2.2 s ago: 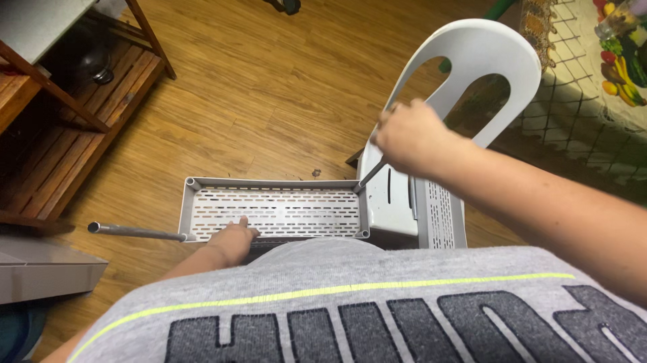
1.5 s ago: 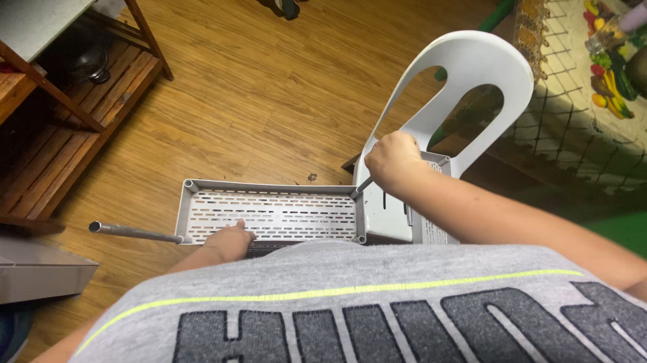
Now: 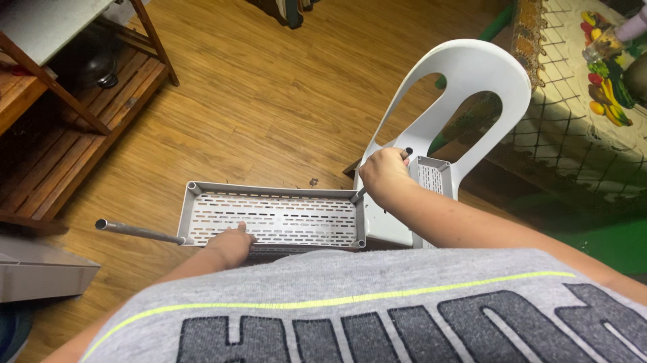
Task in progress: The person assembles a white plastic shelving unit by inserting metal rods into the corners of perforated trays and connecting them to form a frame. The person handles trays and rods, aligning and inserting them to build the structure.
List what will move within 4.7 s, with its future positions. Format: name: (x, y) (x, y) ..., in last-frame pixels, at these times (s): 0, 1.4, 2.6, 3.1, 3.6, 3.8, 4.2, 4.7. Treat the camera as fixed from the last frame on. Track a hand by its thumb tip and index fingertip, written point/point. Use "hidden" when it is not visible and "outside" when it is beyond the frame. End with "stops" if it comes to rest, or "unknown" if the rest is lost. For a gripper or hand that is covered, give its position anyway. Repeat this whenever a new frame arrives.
white plastic shelving unit: (274, 219) (270, 225) (276, 199) (276, 208) (276, 216) (278, 217) (278, 214) (282, 205)
metal rod: (139, 232) (139, 232) (150, 193) (146, 215) (135, 248) (135, 247) (129, 247) (135, 238)
metal rod: (382, 174) (377, 168) (383, 146) (382, 158) (384, 157) (385, 157) (388, 154) (422, 147)
left hand: (249, 248)/(254, 245) (167, 178)/(165, 157) (124, 133)/(133, 171) (126, 165)/(131, 198) (126, 204)/(131, 235) (128, 206)/(132, 238) (122, 207)/(124, 237) (128, 190)/(130, 219)
right hand: (393, 190)/(390, 183) (371, 189)/(370, 188) (393, 113)/(389, 118) (382, 111)/(388, 134) (375, 120)/(380, 140) (373, 122)/(381, 140) (384, 122)/(379, 153) (402, 166)/(403, 165)

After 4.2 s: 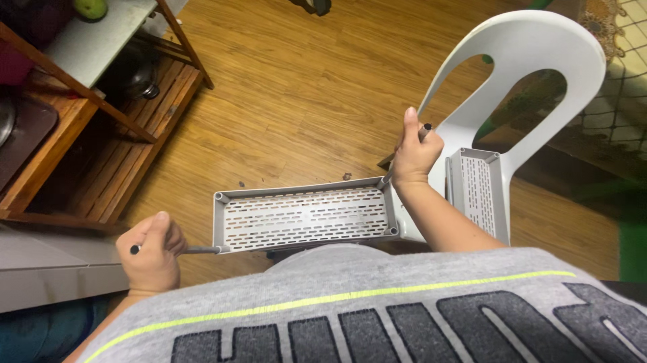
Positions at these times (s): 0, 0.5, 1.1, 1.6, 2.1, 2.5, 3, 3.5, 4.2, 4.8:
white plastic shelving unit: (306, 215) (310, 205) (353, 170) (359, 176) (351, 185) (319, 215) (309, 226) (310, 214) (321, 207) (320, 206)
metal rod: (176, 249) (188, 227) (172, 165) (168, 160) (196, 179) (201, 225) (195, 247) (196, 230) (214, 224) (217, 223)
metal rod: (406, 154) (452, 140) stops
metal rod: hidden hidden (548, 184) (569, 191) (520, 198) (524, 224) (530, 213) (563, 187) (473, 207) (441, 214)
left hand: (164, 215)/(168, 243) (168, 199)/(172, 226) (99, 136)/(115, 188) (83, 121)/(94, 185) (139, 149)/(150, 184) (181, 201)/(185, 228) (178, 219)/(181, 247) (177, 202)/(182, 231) (190, 195)/(194, 222) (191, 194)/(193, 221)
right hand: (411, 111)/(407, 144) (435, 156)/(437, 154) (510, 211)/(523, 209) (530, 217)/(556, 225) (500, 222)/(508, 220) (468, 232)/(468, 236) (447, 209)/(451, 207) (487, 169)/(486, 170) (423, 217)/(421, 215) (409, 228)/(410, 224)

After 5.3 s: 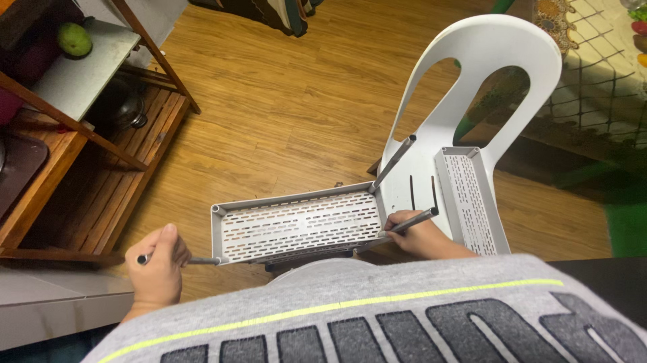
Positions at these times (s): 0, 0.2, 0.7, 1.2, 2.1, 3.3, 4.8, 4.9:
white plastic shelving unit: (299, 224) (299, 221) (284, 194) (261, 189) (235, 201) (225, 182) (221, 185) (220, 183)
metal rod: (182, 260) (186, 253) outside stops
metal rod: (412, 222) (411, 218) (375, 172) (336, 162) (294, 171) (281, 151) (271, 160) (273, 159)
left hand: (172, 227)/(178, 253) (170, 219)/(174, 244) (231, 235)/(225, 244) (303, 209)/(303, 219) (287, 196)/(298, 208) (299, 192)/(312, 188) (298, 174)/(311, 171) (300, 179)/(315, 172)
right hand: (389, 236)/(389, 232) (388, 233)/(387, 218) (358, 188)/(363, 185) (329, 186)/(333, 182) (296, 195)/(305, 191) (272, 164)/(294, 187) (261, 182)/(296, 194) (265, 180)/(299, 197)

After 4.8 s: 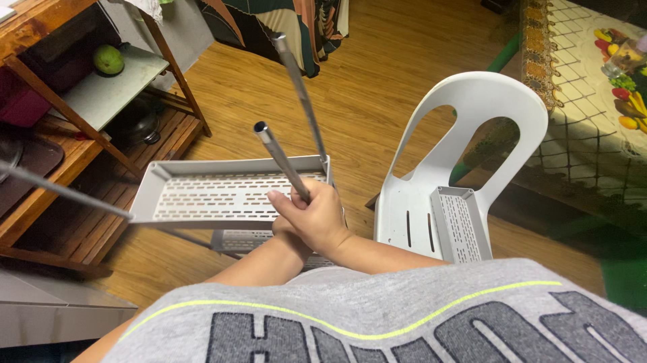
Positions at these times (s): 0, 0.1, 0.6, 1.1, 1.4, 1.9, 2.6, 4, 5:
white plastic shelving unit: (231, 197) (230, 195) (230, 200) (233, 177) (227, 164) (258, 216) (283, 222) (291, 240) (301, 192)
metal rod: (301, 96) (301, 96) (301, 96) (301, 96) (301, 96) (301, 96) (143, 238) (224, 226) (158, 189)
metal rod: (289, 173) (292, 173) (312, 167) (261, 167) (196, 164) stops
left hand: (301, 194)/(314, 192) (303, 199)/(317, 194) (302, 217)/(310, 215) (280, 200)/(289, 195) (203, 223)/(204, 219) (179, 235)/(199, 226) (129, 213)/(170, 226) (140, 215)/(158, 249) (20, 157)/(52, 210)
right hand: (272, 196)/(303, 210) (275, 194)/(304, 212) (291, 192)/(315, 209) (284, 222)/(287, 206) (334, 161)/(330, 171) (336, 174)/(332, 192) (333, 237)/(322, 239) (405, 294)/(412, 302) (512, 245)/(514, 250)

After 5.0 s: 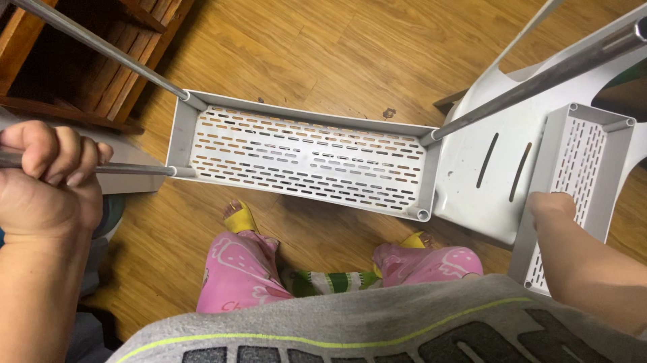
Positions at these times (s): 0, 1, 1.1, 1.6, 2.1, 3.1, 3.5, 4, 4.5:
white plastic shelving unit: (305, 156) (295, 187) (295, 189) (292, 191) (294, 191) (299, 201) (297, 201) (257, 195) (241, 162)
metal rod: (81, 165) (150, 199) (158, 201) (169, 203) (174, 202) (179, 216) (175, 217) (56, 99) (56, 99)
metal rod: hidden (498, 197) (485, 201) (457, 167) (437, 180) (418, 195) (413, 197) (349, 179) (319, 115)
left hand: outside/(38, 190) (110, 165)/(143, 201) (121, 169)/(151, 202) (137, 173)/(162, 197) (142, 171)/(168, 199) (152, 182)/(175, 210) (149, 185)/(175, 210) (276, 213)/(276, 227) (296, 180)/(304, 174)
right hand: (536, 201)/(537, 207) (462, 192)/(455, 200) (443, 198)/(438, 192) (421, 182)/(413, 185) (406, 191)/(407, 190) (396, 209)/(399, 204) (392, 209)/(393, 203) (340, 202)/(342, 196) (301, 137)/(305, 150)

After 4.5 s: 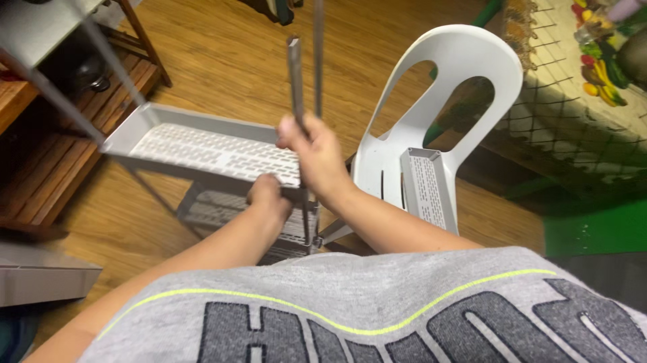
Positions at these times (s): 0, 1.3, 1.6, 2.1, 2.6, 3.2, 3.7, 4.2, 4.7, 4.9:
white plastic shelving unit: (212, 153) (203, 126) (205, 140) (192, 149) (200, 150) (235, 174) (241, 184) (248, 191) (260, 185) (262, 187)
metal rod: (56, 96) (56, 96) (56, 96) (56, 96) (56, 96) (56, 96) (46, 141) (105, 196) (136, 200) (138, 201)
metal rod: (298, 111) (292, 89) (301, 114) (286, 153) (300, 148) (330, 160) (356, 158) (357, 169) (369, 160) (373, 168)
left hand: (267, 177)/(275, 172) (253, 153)/(261, 147) (259, 168)/(268, 162) (281, 154)/(301, 149) (266, 182)/(277, 169) (116, 164)/(49, 152) (84, 135)/(84, 145) (123, 178)/(135, 190) (160, 187)/(165, 205) (167, 188)/(168, 200)
right hand: (280, 131)/(282, 144) (311, 93)/(300, 92) (270, 116)/(289, 132) (253, 160)/(284, 179) (267, 150)/(288, 169) (303, 160)/(322, 177) (336, 156)/(345, 174) (345, 162)/(344, 169) (359, 155)/(358, 161) (361, 165)/(363, 171)

